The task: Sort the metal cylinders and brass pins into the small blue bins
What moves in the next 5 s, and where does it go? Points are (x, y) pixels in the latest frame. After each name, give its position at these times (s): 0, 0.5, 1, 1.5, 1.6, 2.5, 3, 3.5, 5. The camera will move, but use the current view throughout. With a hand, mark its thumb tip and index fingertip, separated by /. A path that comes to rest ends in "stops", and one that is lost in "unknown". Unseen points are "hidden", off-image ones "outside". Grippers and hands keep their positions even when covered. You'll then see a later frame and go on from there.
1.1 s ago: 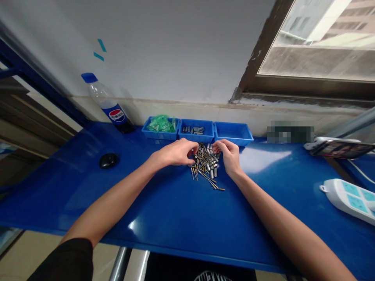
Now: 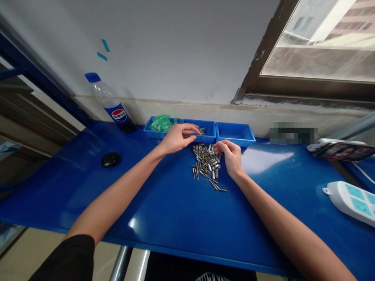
left hand: (196, 137)/(199, 136) (192, 152)/(199, 150) (192, 148)/(196, 148) (200, 148)/(202, 147) (201, 149)/(202, 147) (200, 162)/(197, 156) (198, 163)/(198, 156) (196, 163)/(198, 157) (191, 182)/(195, 167)
right hand: (218, 143)/(215, 148) (218, 142)/(215, 148) (218, 142)/(215, 148) (206, 150)/(206, 148) (207, 149)/(207, 147) (223, 140)/(221, 141) (223, 140)/(221, 142) stops

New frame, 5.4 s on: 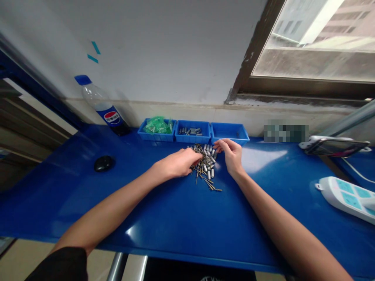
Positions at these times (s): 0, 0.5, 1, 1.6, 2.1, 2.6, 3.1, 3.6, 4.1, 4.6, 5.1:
brass pin: hidden (200, 159) (205, 149) hidden hidden hidden hidden hidden hidden hidden hidden
brass pin: hidden hidden hidden hidden hidden hidden hidden hidden (203, 151) (208, 157) hidden
left hand: (189, 170)/(194, 168) (195, 162)/(201, 163) (206, 150)/(203, 147) (188, 170)/(193, 168) (189, 163)/(194, 165) (187, 169)/(191, 167) (181, 178)/(188, 172) (182, 167)/(190, 167) (200, 152)/(206, 151) (204, 157)/(207, 152) (192, 171)/(194, 166)
right hand: (219, 140)/(215, 145) (219, 140)/(215, 146) (207, 150)/(207, 148) (229, 143)/(231, 135) (226, 146)/(225, 144) (224, 148)/(222, 146) (224, 148)/(222, 147) (223, 148)/(221, 148) (217, 153)/(215, 151) (213, 158)/(211, 156) (225, 146)/(226, 136)

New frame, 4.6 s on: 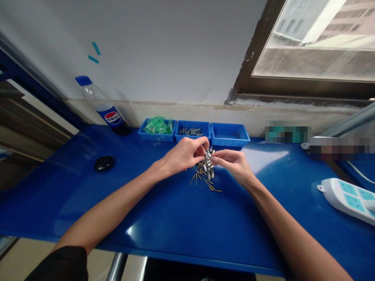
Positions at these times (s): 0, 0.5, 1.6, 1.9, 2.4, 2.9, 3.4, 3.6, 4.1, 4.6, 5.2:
brass pin: hidden hidden hidden (196, 154) (201, 155) (206, 153) (210, 155) (211, 156) hidden hidden hidden
brass pin: hidden hidden hidden hidden hidden hidden hidden hidden hidden (197, 163) (207, 154)
left hand: (204, 158)/(207, 152) (192, 171)/(194, 166) (186, 165)/(192, 166) (195, 155)/(202, 154) (199, 156)/(205, 156) (207, 153)/(205, 154) (210, 154)/(207, 154) (211, 157)/(208, 156) (195, 177)/(196, 171) (190, 167)/(197, 167) (208, 153)/(206, 149)
right hand: (213, 159)/(211, 156) (225, 147)/(227, 136) (226, 148)/(223, 144) (224, 148)/(221, 146) (222, 149)/(220, 148) (217, 155)/(215, 151) (215, 156)/(213, 153) (215, 157)/(213, 154) (230, 145)/(232, 134) (228, 146)/(226, 140) (211, 163)/(214, 157)

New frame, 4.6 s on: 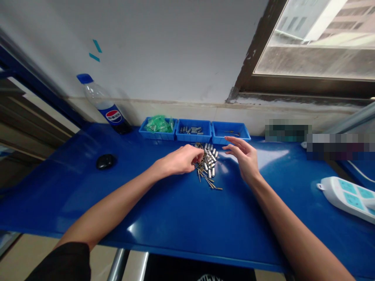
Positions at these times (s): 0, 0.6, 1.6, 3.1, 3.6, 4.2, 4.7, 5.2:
brass pin: (198, 162) (208, 152) hidden hidden hidden hidden hidden hidden
brass pin: hidden hidden hidden (202, 157) (211, 155) hidden hidden hidden
brass pin: hidden hidden hidden hidden hidden hidden (199, 159) (210, 155)
left hand: (191, 165)/(198, 165) (209, 151)/(207, 147) (196, 170)/(198, 171) (200, 159)/(205, 158) (208, 157)/(205, 156) (194, 167)/(198, 169) (195, 161)/(202, 162) (210, 158)/(210, 153)
right hand: (229, 145)/(227, 139) (211, 161)/(214, 155) (228, 145)/(228, 135) (223, 147)/(221, 145) (216, 154)/(215, 151) (225, 146)/(225, 135) (225, 146)/(222, 141) (214, 158)/(210, 154)

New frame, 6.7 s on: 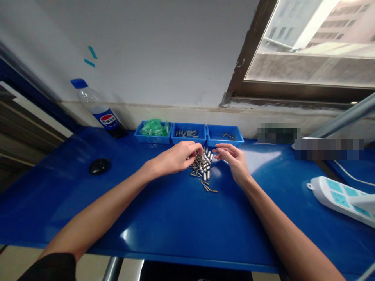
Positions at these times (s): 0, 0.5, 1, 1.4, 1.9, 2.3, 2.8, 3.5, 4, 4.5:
brass pin: hidden hidden hidden hidden (198, 153) (205, 156) (205, 156) hidden hidden hidden
brass pin: hidden hidden hidden hidden hidden hidden hidden hidden (194, 156) (203, 154)
left hand: (196, 157)/(202, 157) (202, 159)/(203, 155) (187, 171)/(188, 163) (179, 168)/(187, 168) (196, 155)/(200, 154) (202, 156)/(203, 152) (204, 156)/(206, 154) (196, 166)/(195, 165) (192, 156)/(195, 157) (203, 154)/(202, 152)
right hand: (218, 149)/(216, 147) (209, 159)/(206, 155) (222, 147)/(222, 138) (223, 147)/(221, 141) (213, 153)/(210, 151) (209, 158)/(207, 154) (210, 157)/(208, 155) (224, 147)/(223, 138) (221, 148)/(217, 147) (210, 157)/(208, 153)

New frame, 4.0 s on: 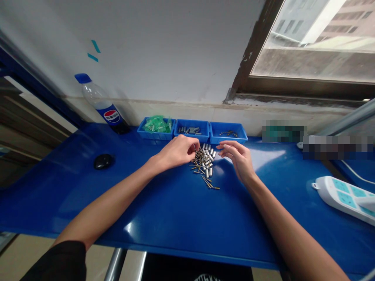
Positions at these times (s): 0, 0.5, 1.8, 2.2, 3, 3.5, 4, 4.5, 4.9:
brass pin: (196, 153) (206, 151) hidden hidden hidden hidden hidden hidden hidden
brass pin: hidden hidden hidden hidden hidden hidden (201, 158) (209, 156) (210, 158)
left hand: (194, 153)/(197, 154) (206, 150)/(205, 149) (192, 160)/(197, 162) (192, 157)/(197, 159) (203, 159)/(204, 155) (193, 163)/(195, 164) (195, 159)/(205, 161) (209, 157)/(207, 157) (209, 160)/(205, 158)
right hand: (224, 145)/(220, 144) (213, 154)/(211, 150) (224, 146)/(222, 139) (223, 146)/(221, 141) (213, 153)/(212, 152) (223, 146)/(221, 138) (222, 147)/(219, 143) (212, 156)/(209, 152) (212, 157)/(210, 154)

